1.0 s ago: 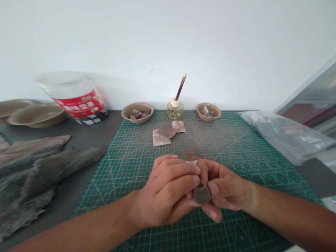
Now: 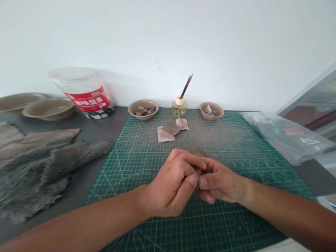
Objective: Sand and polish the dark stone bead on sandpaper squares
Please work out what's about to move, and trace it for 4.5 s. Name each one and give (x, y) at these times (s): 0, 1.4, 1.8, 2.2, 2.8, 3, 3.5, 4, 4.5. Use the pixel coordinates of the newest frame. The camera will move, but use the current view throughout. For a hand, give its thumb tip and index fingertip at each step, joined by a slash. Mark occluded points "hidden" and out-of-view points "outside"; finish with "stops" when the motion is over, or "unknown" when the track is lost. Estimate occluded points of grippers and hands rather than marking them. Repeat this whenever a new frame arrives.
dark stone bead: hidden (197, 185) (200, 171) (196, 173) hidden hidden hidden hidden hidden
left hand: (196, 180)/(200, 182) (196, 195)/(203, 188) (183, 161)/(191, 154) (181, 182)/(187, 160) (182, 180)/(183, 167) (183, 180)/(182, 169) (184, 181)/(183, 167) stops
right hand: (201, 184)/(193, 178) (202, 188)/(195, 181) (204, 171)/(204, 166) (195, 176)/(195, 175) (192, 175)/(192, 174) (195, 174)/(191, 174) (192, 172)/(192, 172) (195, 167)/(195, 168) (195, 176)/(194, 179)

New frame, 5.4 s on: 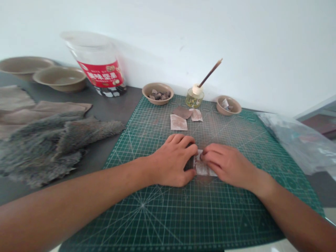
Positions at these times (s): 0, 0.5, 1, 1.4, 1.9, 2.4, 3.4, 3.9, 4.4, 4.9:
dark stone bead: hidden hidden hidden hidden (206, 168) (211, 153) (203, 167) (205, 165) (206, 163) (208, 154)
right hand: (209, 162)/(207, 166) (209, 170)/(209, 174) (211, 164)/(211, 169) (210, 167)/(209, 171) (209, 166)/(210, 171) (211, 162)/(212, 166) (211, 165)/(210, 169) (209, 168)/(211, 174) (207, 164)/(208, 169) (209, 163)/(209, 168)

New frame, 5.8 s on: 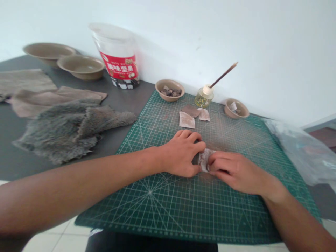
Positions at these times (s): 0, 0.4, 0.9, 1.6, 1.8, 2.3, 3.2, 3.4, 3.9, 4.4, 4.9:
dark stone bead: (208, 167) (213, 147) (209, 152) (214, 155) (214, 149) (211, 149) (236, 166) (239, 174) (237, 177) (227, 168) (221, 162)
left hand: (200, 168)/(200, 153) (200, 167)/(200, 152) (200, 167)/(200, 152) (200, 167)/(201, 152) (200, 167)/(201, 152) (200, 167)/(201, 152) (225, 173)/(231, 154) (236, 192)/(234, 165) (234, 198)/(230, 170) (221, 174)/(231, 165) (222, 170)/(226, 160)
right hand: (214, 163)/(214, 169) (216, 156)/(215, 160) (216, 157)/(214, 161) (213, 161)/(214, 166) (215, 157)/(214, 162) (215, 157)/(214, 160) (248, 167)/(243, 161) (250, 177)/(252, 170) (249, 175)/(248, 173) (240, 173)/(238, 164) (232, 169)/(228, 158)

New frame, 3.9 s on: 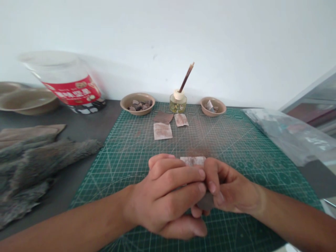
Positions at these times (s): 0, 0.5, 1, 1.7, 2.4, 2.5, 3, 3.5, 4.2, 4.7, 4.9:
dark stone bead: (206, 201) (198, 189) (193, 181) (193, 172) (193, 167) (192, 166) (191, 172) (196, 164) (197, 172) (194, 157) (188, 178)
left hand: (207, 231)/(200, 191) (195, 195)/(200, 185) (196, 190)/(197, 177) (183, 183)/(185, 168) (181, 182)/(182, 171) stops
right hand: (217, 197)/(217, 194) (210, 193)/(208, 181) (204, 188)/(200, 174) (192, 178)/(186, 175) (194, 176)/(193, 178) (195, 172)/(193, 174) (195, 173)/(193, 175) (196, 172)/(196, 175) (195, 176)/(197, 179) (197, 168)/(196, 171) (196, 173)/(196, 178)

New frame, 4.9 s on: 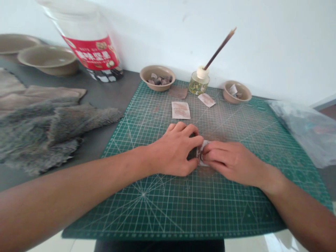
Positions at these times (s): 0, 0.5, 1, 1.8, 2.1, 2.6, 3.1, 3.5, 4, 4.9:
dark stone bead: (202, 157) (212, 149) (212, 137) (211, 139) (211, 137) (204, 149) (204, 161) (219, 155) (250, 142) (231, 151)
left hand: (195, 160)/(195, 150) (196, 160)/(195, 150) (196, 159)/(195, 150) (196, 159)/(195, 149) (196, 159)/(195, 149) (196, 160)/(196, 149) (196, 160)/(196, 149) (196, 160)/(196, 148) (196, 160)/(199, 148) (216, 166)/(234, 158)
right hand: (211, 155)/(210, 159) (211, 154)/(212, 157) (213, 146)/(214, 150) (210, 151)/(211, 155) (212, 146)/(212, 150) (211, 151)/(210, 155) (211, 157)/(212, 161) (214, 162)/(214, 162) (264, 142)/(252, 140) (239, 164)/(236, 153)

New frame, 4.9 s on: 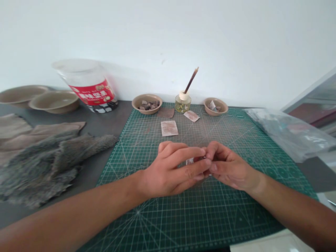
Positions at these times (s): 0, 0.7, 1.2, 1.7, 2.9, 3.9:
dark stone bead: (207, 159) (206, 160) (198, 165) (203, 166) hidden (201, 159)
left hand: (199, 174)/(209, 165) (199, 176)/(207, 170) (206, 178)/(198, 168) (203, 167)/(199, 174) (198, 165)/(203, 162) (196, 167)/(197, 164)
right hand: (212, 169)/(211, 160) (210, 169)/(212, 161) (206, 173)/(204, 159) (206, 172)/(201, 159) (206, 159)/(201, 150) (207, 160)/(203, 156)

